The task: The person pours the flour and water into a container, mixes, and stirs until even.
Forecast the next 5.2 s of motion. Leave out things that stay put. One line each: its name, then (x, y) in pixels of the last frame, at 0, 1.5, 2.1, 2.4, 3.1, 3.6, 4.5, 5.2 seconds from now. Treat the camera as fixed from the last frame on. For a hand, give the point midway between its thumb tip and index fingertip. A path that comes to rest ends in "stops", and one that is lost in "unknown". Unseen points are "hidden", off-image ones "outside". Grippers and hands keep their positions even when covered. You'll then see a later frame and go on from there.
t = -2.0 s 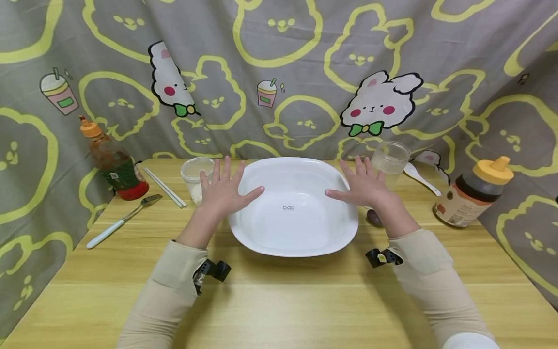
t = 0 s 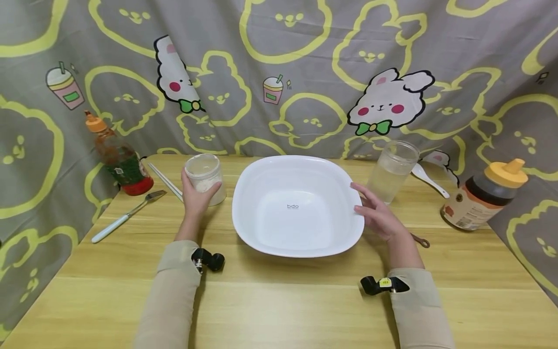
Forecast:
small clear flour jar: (206, 179) (225, 154) (248, 155) (256, 157) (265, 161) (270, 163) stops
left hand: (202, 174) (224, 155) (244, 154) (252, 156) (263, 160) (269, 162) (275, 162) (277, 163)

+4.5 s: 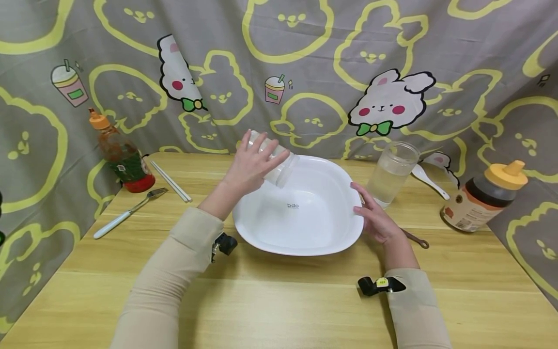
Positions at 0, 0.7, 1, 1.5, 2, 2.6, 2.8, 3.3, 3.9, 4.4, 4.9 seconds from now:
left hand: (276, 161) (278, 162) (277, 163) (278, 163) (278, 166) (276, 168) (277, 170) (280, 170) (279, 171) (279, 175) (274, 167)

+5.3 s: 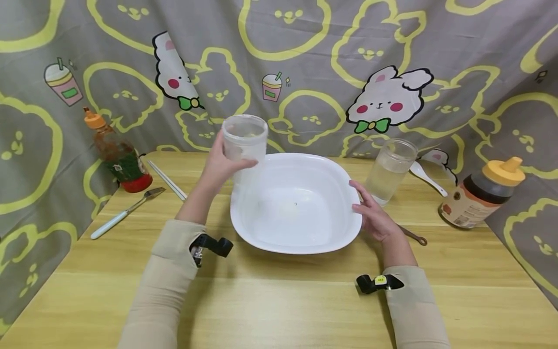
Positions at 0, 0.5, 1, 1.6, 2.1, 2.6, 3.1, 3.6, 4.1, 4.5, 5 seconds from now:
small clear flour jar: (245, 144) (204, 156) (203, 170) (208, 175) stops
left hand: (244, 143) (201, 149) (200, 163) (205, 170) (205, 169) (195, 158) (223, 166) (236, 190) stops
right hand: (353, 193) (353, 193) (353, 192) (353, 193) (353, 192) (353, 192) (353, 192) (353, 193) (353, 191) (391, 180) (393, 169)

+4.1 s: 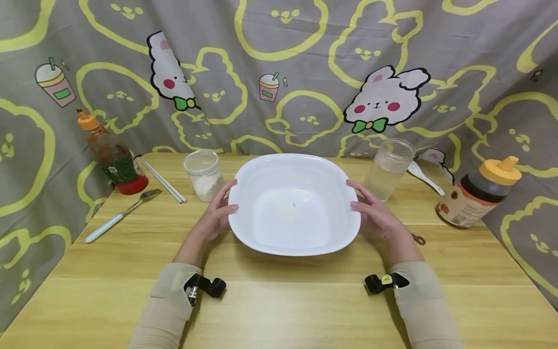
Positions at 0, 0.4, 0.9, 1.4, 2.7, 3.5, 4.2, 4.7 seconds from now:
tall clear water glass: (388, 171) (388, 171) (388, 171) (386, 172) (381, 169) (369, 168) (359, 166) (358, 165)
right hand: (351, 192) (389, 180) (391, 169) (389, 167) (386, 160) (369, 162) (360, 164) (358, 167)

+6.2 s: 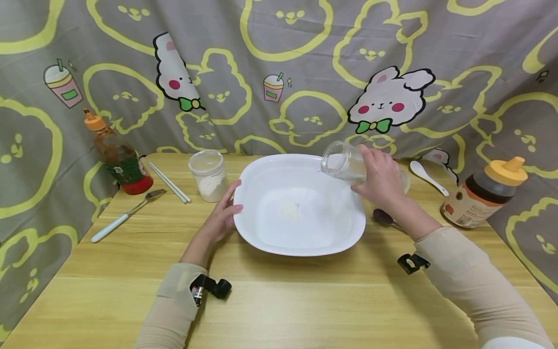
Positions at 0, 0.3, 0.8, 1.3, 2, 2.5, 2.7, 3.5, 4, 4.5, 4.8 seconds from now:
right hand: (357, 167) (356, 168) (357, 171) (356, 173) (357, 172) (357, 172) (357, 172) (358, 171) (359, 170) (363, 169) (371, 164)

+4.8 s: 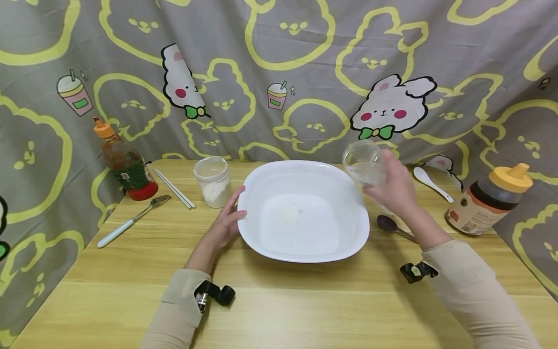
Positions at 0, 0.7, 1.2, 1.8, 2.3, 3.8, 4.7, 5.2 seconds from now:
tall clear water glass: (375, 172) (394, 174) (389, 179) stops
dark brown long-handled spoon: (404, 233) (404, 233) (404, 233) (404, 233) (404, 233) (413, 232) (413, 230) (415, 213)
right hand: (374, 170) (399, 163) (395, 169) (405, 182) (424, 221) (424, 243) (431, 242) (443, 227)

